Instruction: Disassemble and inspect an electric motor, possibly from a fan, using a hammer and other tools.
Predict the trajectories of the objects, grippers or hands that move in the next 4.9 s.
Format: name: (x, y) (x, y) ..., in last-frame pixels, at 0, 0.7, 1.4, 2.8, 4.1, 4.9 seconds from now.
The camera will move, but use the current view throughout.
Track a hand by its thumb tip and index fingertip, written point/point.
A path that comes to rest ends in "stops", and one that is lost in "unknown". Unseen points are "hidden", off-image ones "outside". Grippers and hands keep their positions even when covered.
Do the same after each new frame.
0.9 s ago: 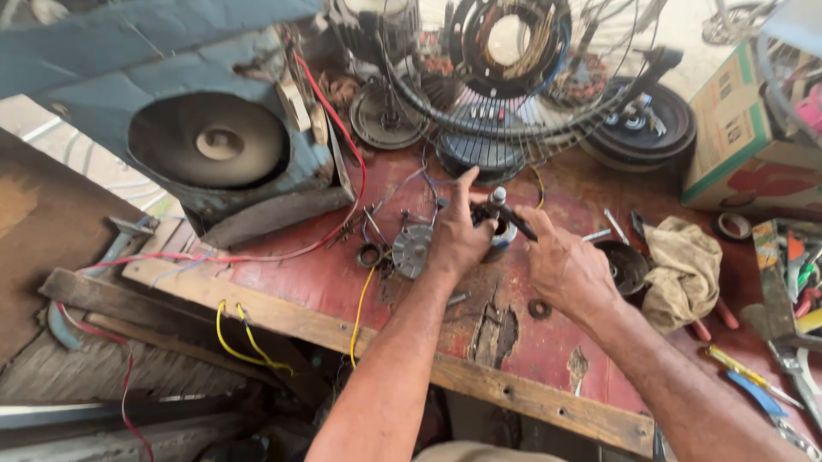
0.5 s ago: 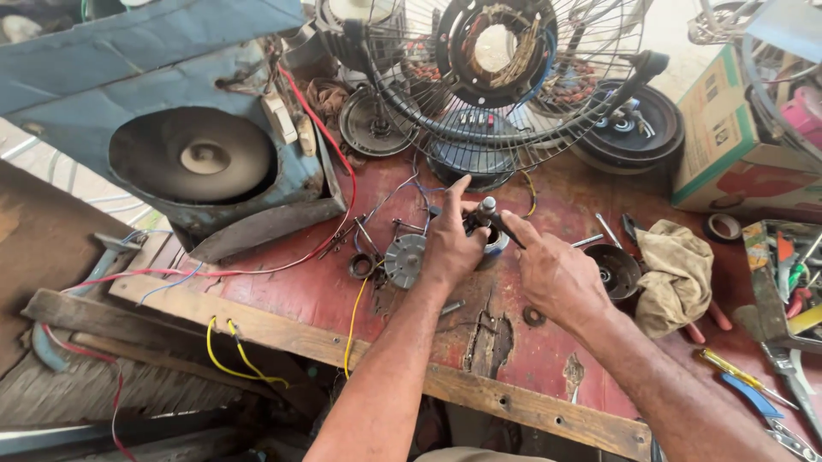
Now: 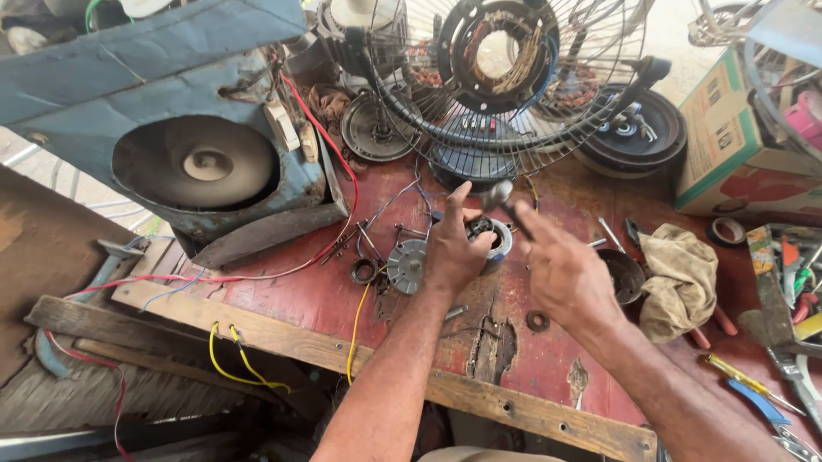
ball-peen hammer with dark handle: (516, 218) (506, 229) (498, 229) (506, 240) (506, 237) (509, 220)
right hand: (525, 247)/(523, 206) (535, 246)/(519, 211) (525, 254)/(513, 218) (525, 259)/(514, 226) (527, 258)/(513, 225) (528, 253)/(516, 217)

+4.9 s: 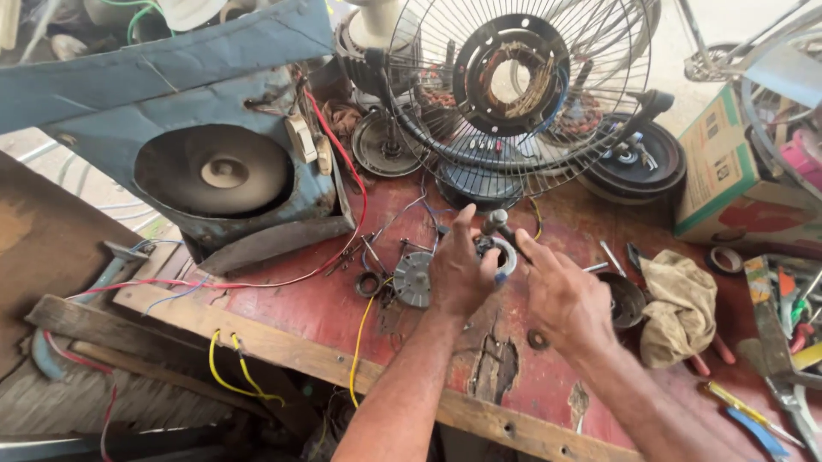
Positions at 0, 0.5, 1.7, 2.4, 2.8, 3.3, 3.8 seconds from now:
ball-peen hammer with dark handle: (515, 243) (549, 267) (569, 274) stops
rusty brown washer: (537, 339) (537, 339) (537, 339) (537, 339) (541, 335) (529, 289) (530, 251)
small dark slotted retainer disc: hidden hidden (514, 284) (531, 312) stops
left hand: (493, 252)/(469, 207) (492, 245)/(472, 210) (503, 284)/(515, 283) (470, 323)/(468, 321) (513, 282)/(508, 247) (502, 275)/(512, 236) (515, 251)/(512, 234)
right hand: (532, 276)/(520, 240) (555, 291)/(554, 278) (523, 297)/(520, 278) (556, 316)/(549, 299) (539, 339)/(541, 312) (534, 292)/(533, 285) (541, 258)/(536, 249)

